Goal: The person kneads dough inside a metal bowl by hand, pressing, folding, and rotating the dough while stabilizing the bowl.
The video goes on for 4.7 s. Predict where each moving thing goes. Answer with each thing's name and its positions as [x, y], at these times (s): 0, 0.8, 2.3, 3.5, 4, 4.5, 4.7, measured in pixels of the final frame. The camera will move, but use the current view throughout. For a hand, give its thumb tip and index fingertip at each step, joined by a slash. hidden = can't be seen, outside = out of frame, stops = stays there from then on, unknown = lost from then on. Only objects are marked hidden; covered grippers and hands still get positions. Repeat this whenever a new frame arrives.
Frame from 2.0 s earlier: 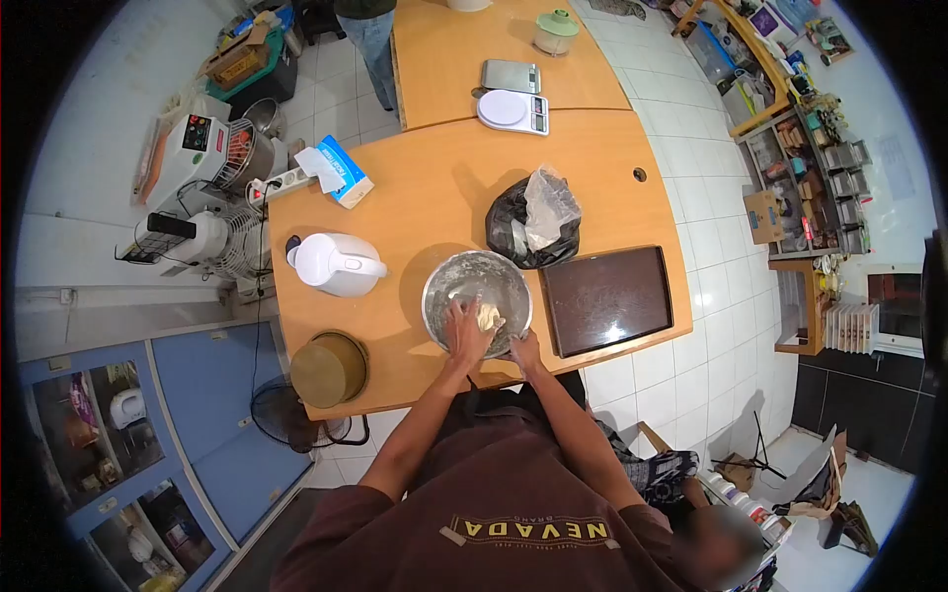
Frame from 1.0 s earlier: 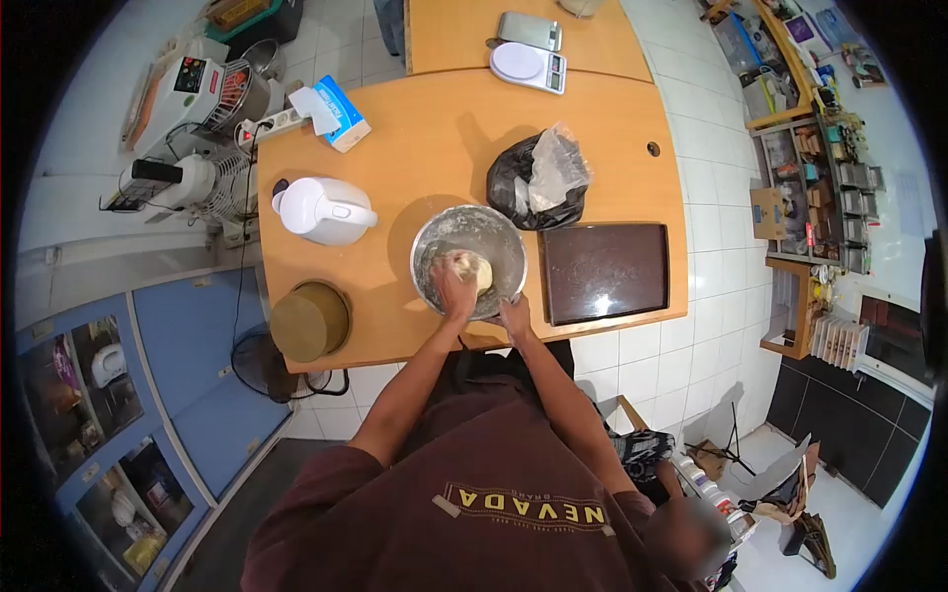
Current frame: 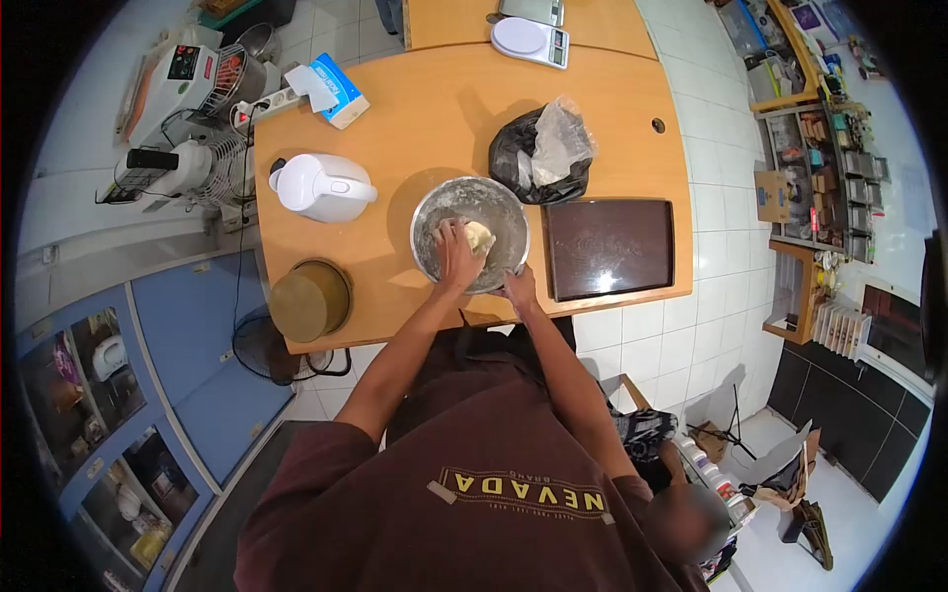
left hand: [490, 242]/[465, 220] [486, 220]/[471, 211] [487, 265]/[492, 230] [489, 244]/[481, 222] [483, 246]/[459, 218] [495, 235]/[487, 218] [485, 225]/[476, 217]

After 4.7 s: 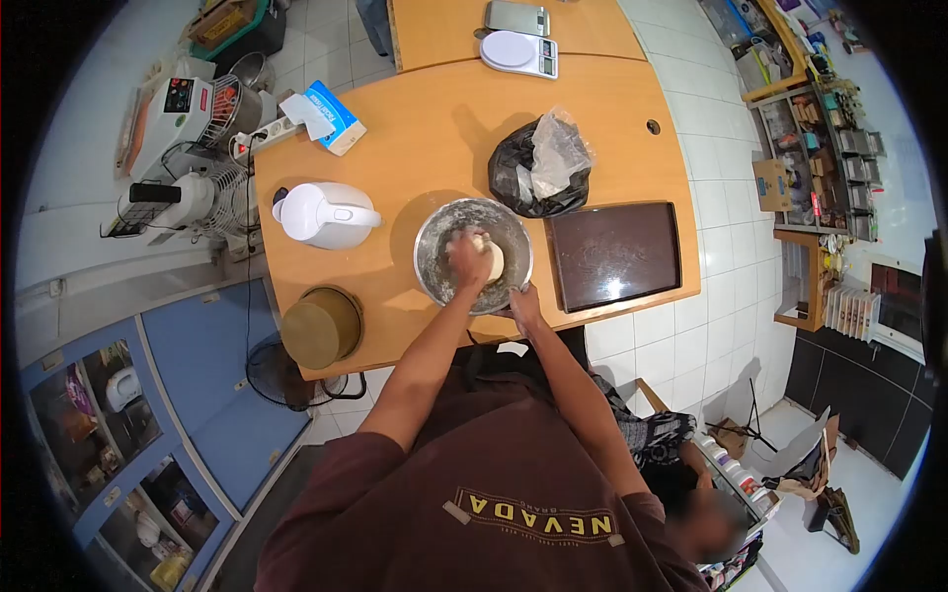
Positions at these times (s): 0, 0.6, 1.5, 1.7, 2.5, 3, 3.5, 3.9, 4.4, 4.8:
left hand: [489, 243]/[480, 235] [492, 276]/[491, 249] [495, 280]/[484, 246] [499, 269]/[490, 239] [498, 272]/[485, 243] [492, 249]/[482, 236] [493, 240]/[475, 230] [504, 276]/[476, 252] [485, 276]/[489, 249] [479, 255]/[474, 226]

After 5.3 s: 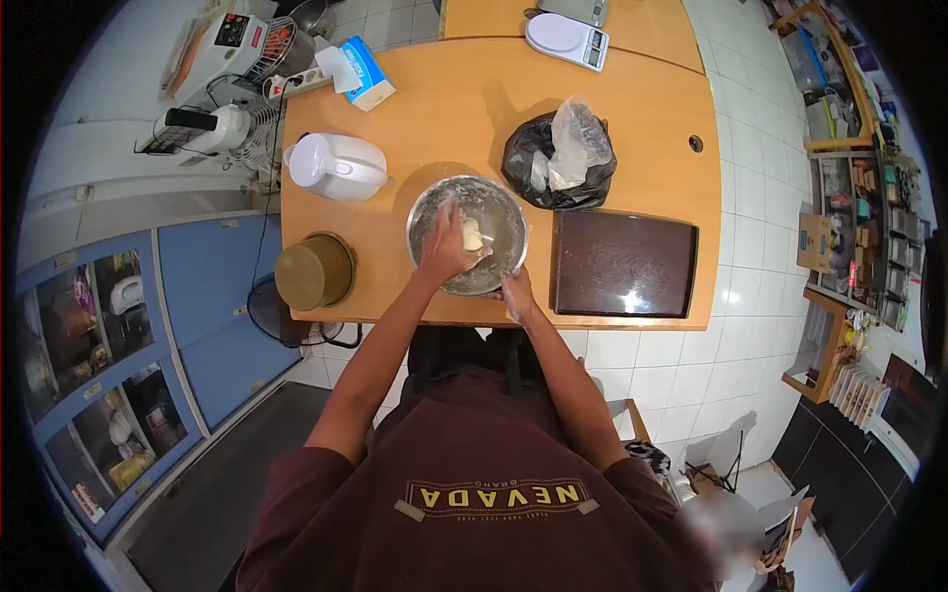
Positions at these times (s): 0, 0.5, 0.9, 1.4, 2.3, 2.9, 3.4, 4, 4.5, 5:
pale ball of dough: [467, 235] [466, 240] [470, 242] [470, 234] [477, 233] [472, 235] [493, 242] [473, 224] [479, 231] [483, 224]
left hand: [487, 251]/[458, 202] [480, 250]/[455, 211] [485, 244]/[465, 216] [477, 220]/[462, 208] [490, 230]/[470, 215] [492, 237]/[463, 218] [506, 252]/[496, 222] [480, 219]/[458, 199] [494, 248]/[472, 207] [487, 220]/[479, 198]

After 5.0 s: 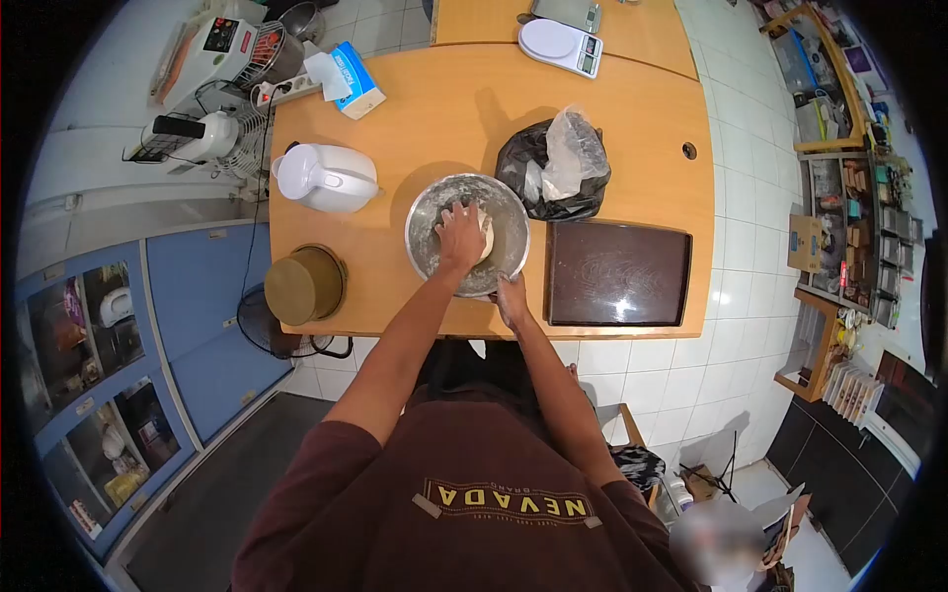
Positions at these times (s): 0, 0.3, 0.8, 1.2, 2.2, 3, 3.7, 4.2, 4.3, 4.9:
metal mixing bowl: [467, 234] [471, 229] [470, 232] [470, 234] [472, 234] [468, 240] [449, 251] [447, 257] [448, 261] [445, 254]
pale ball of dough: [476, 235] [471, 244] [477, 236] [475, 228] [475, 238] [470, 263] [452, 254] [439, 266] [439, 269] [439, 258]
left hand: [480, 232]/[471, 209] [487, 246]/[462, 224] [481, 241]/[475, 212] [483, 222]/[470, 202] [480, 229]/[471, 206] [474, 274]/[465, 237] [458, 241]/[452, 220] [447, 287]/[440, 242] [451, 283]/[443, 244] [447, 252]/[431, 228]
right hand: [497, 270]/[493, 263] [493, 269]/[492, 254] [494, 271]/[493, 261] [499, 271]/[494, 262] [498, 274]/[494, 267] [500, 273]/[498, 259] [478, 283]/[483, 271] stops

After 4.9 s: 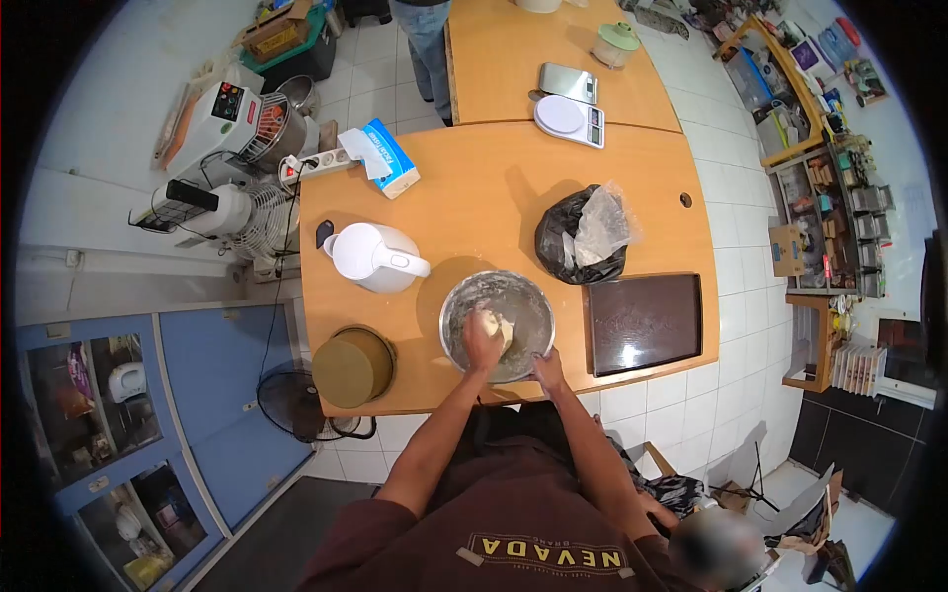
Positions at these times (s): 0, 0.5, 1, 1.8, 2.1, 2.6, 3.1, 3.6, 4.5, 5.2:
metal mixing bowl: [496, 326] [497, 324] [497, 323] [478, 347] [455, 355] [469, 333] [469, 331] [479, 320] stops
pale ball of dough: [496, 330] [493, 327] [507, 324] [486, 350] [477, 352] [467, 351] [473, 336] [476, 326] [490, 322] [498, 317]
left hand: [502, 324]/[486, 303] [503, 342]/[491, 310] [519, 319]/[506, 301] [500, 358]/[483, 332] [489, 355]/[472, 333] [478, 360]/[455, 332] [485, 326]/[475, 313] [486, 320]/[470, 306] [500, 318]/[488, 298] [501, 316]/[497, 289]
right hand: [531, 354]/[530, 340] [530, 354]/[528, 338] [530, 355]/[528, 341] [513, 371]/[513, 354] [494, 375]/[497, 351] [504, 354]/[502, 340] [502, 357]/[501, 343] [512, 349]/[510, 336] stops

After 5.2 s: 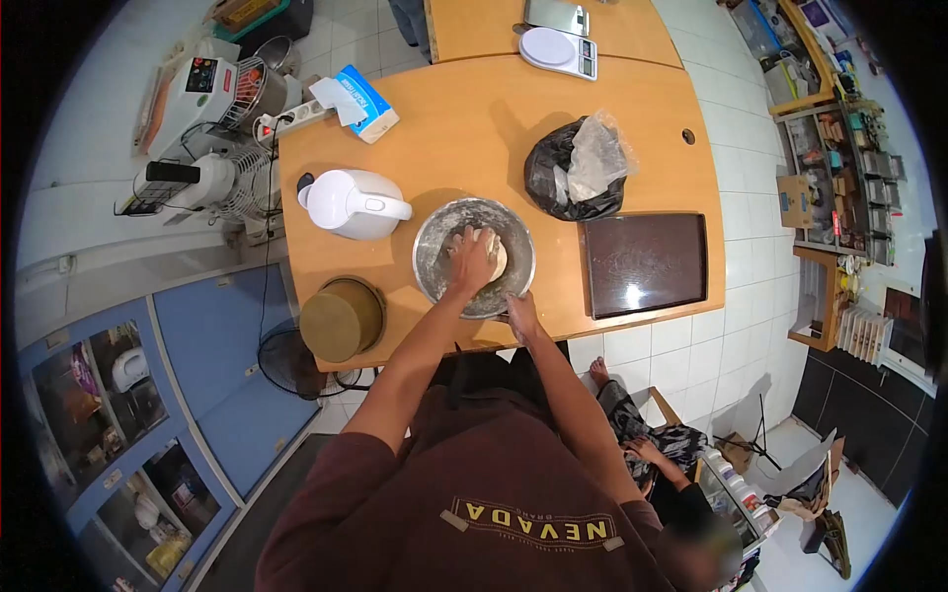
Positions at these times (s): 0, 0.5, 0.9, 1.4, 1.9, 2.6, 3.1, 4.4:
left hand: [491, 256]/[486, 228] [509, 275]/[486, 239] [506, 260]/[499, 225] [496, 248]/[470, 233] [491, 288]/[498, 240] [495, 255]/[471, 231] [501, 253]/[489, 229] [510, 241]/[497, 221]
right hand: [503, 290]/[500, 282] [512, 284]/[507, 276] [515, 284]/[512, 275] [516, 285]/[512, 277] [516, 288]/[514, 276] [519, 284]/[516, 273] stops

